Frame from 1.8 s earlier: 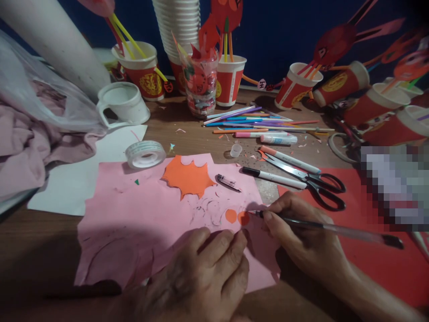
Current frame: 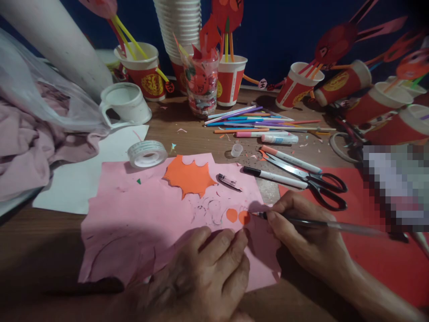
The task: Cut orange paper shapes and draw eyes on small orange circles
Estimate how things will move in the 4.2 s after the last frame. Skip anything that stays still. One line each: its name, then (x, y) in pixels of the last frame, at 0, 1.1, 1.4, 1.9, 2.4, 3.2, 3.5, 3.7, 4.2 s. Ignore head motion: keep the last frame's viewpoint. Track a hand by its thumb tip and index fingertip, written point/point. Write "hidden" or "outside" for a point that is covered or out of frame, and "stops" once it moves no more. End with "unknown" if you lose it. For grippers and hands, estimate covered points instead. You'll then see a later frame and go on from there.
clear pen with black grip: (328, 226) (322, 227) (319, 228) (318, 229) (318, 227) (334, 219) (339, 231) (348, 242) (357, 245)
right hand: (269, 212)/(276, 225) (264, 212)/(269, 221) (263, 214)/(269, 225) (262, 214)/(266, 224) (262, 210)/(265, 219) (282, 201)/(284, 207) (282, 204)/(290, 193) (284, 211)/(294, 205) (285, 209)/(292, 203)

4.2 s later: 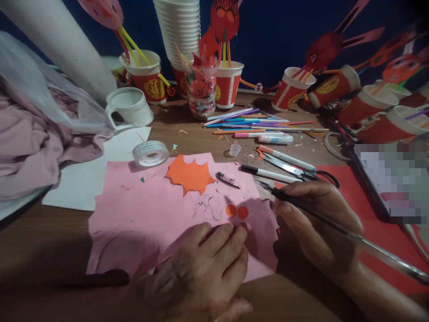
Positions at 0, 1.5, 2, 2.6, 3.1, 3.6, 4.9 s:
clear pen with black grip: (342, 230) (297, 222) (295, 221) (295, 223) (292, 223) (299, 222) (293, 221)
left hand: (255, 300)/(249, 251) (253, 295)/(246, 249) (255, 291)/(247, 249) (253, 296)/(246, 250) stops
right hand: (279, 202)/(286, 196) (253, 212)/(255, 215) (252, 213)/(253, 215) (252, 213)/(253, 215) (249, 213)/(249, 215) (255, 211)/(258, 217) (250, 210)/(253, 214)

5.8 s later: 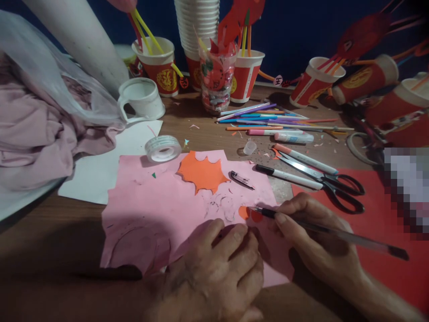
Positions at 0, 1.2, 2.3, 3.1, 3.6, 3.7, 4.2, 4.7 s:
clear pen with black grip: (328, 231) (324, 229) (335, 237) (330, 235) (329, 232) (329, 233) (325, 232) (352, 232)
right hand: (274, 214)/(279, 224) (272, 211)/(274, 217) (278, 216)/(282, 227) (275, 214)/(278, 223) (275, 213)/(277, 219) (273, 213)/(276, 219) (272, 214)/(273, 217) (297, 211)/(298, 207)

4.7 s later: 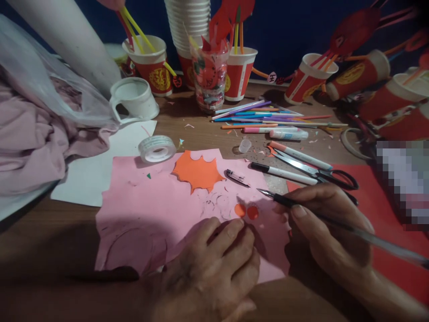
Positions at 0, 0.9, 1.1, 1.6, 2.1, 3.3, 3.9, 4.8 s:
clear pen with black grip: (343, 225) (326, 230) (325, 229) (326, 226) (325, 225) (365, 221) (360, 216) (422, 248)
left hand: (261, 302)/(258, 255) (261, 300)/(258, 248) (261, 302)/(258, 248) (263, 304)/(259, 246) (260, 305)/(258, 246) (261, 320)/(258, 242) outside/(254, 255) outside/(258, 263)
right hand: (290, 207)/(292, 203) (269, 215)/(272, 221) (269, 215)/(271, 219) (270, 210)/(273, 217) (268, 207)/(271, 214) (318, 187)/(307, 171) (323, 185)/(304, 173) (392, 219)/(326, 194)

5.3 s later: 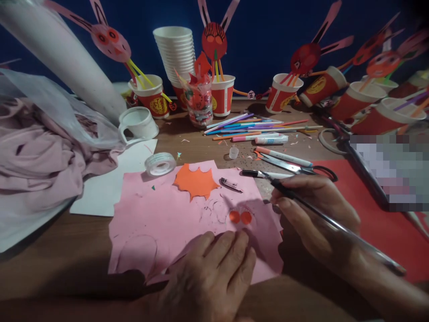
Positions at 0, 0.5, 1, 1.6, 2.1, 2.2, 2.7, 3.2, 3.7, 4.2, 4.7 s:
clear pen with black grip: (332, 222) (328, 220) (312, 214) (310, 223) stops
left hand: (267, 320)/(253, 253) (266, 308)/(246, 255) (263, 306)/(249, 249) (261, 296)/(249, 247) (258, 282)/(248, 247) (262, 288)/(249, 246) (263, 299)/(248, 247) (261, 299)/(248, 246) (263, 295)/(249, 246) (261, 299)/(247, 247) (262, 301)/(250, 247)
right hand: (279, 201)/(284, 190) (270, 213)/(278, 227) (262, 209)/(265, 215) (254, 213)/(259, 220) (254, 215)/(262, 225) (254, 215)/(262, 225) (256, 217)/(262, 226) (257, 218)/(262, 227) (256, 217)/(261, 226) stops

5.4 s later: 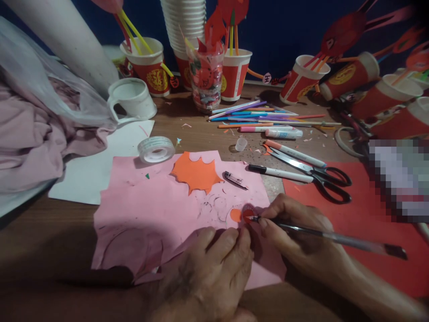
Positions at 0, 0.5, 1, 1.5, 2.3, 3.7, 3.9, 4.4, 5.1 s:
clear pen with black grip: (327, 235) (329, 233) (332, 233) (333, 234) (338, 233) (311, 237) (311, 234) (309, 234) (304, 230)
left hand: (259, 309)/(252, 247) (257, 312)/(253, 247) (259, 311)/(253, 249) (257, 310)/(253, 251) (260, 309)/(253, 248) (256, 318)/(246, 254) (259, 317)/(245, 252) (254, 306)/(248, 251) (262, 310)/(250, 247)
right hand: (261, 218)/(267, 227) (264, 218)/(271, 228) (266, 217)/(273, 227) (267, 216)/(274, 229) (271, 217)/(277, 228) (257, 222)/(259, 228) (256, 219)/(260, 227) (255, 220)/(258, 226) (251, 222)/(253, 226)

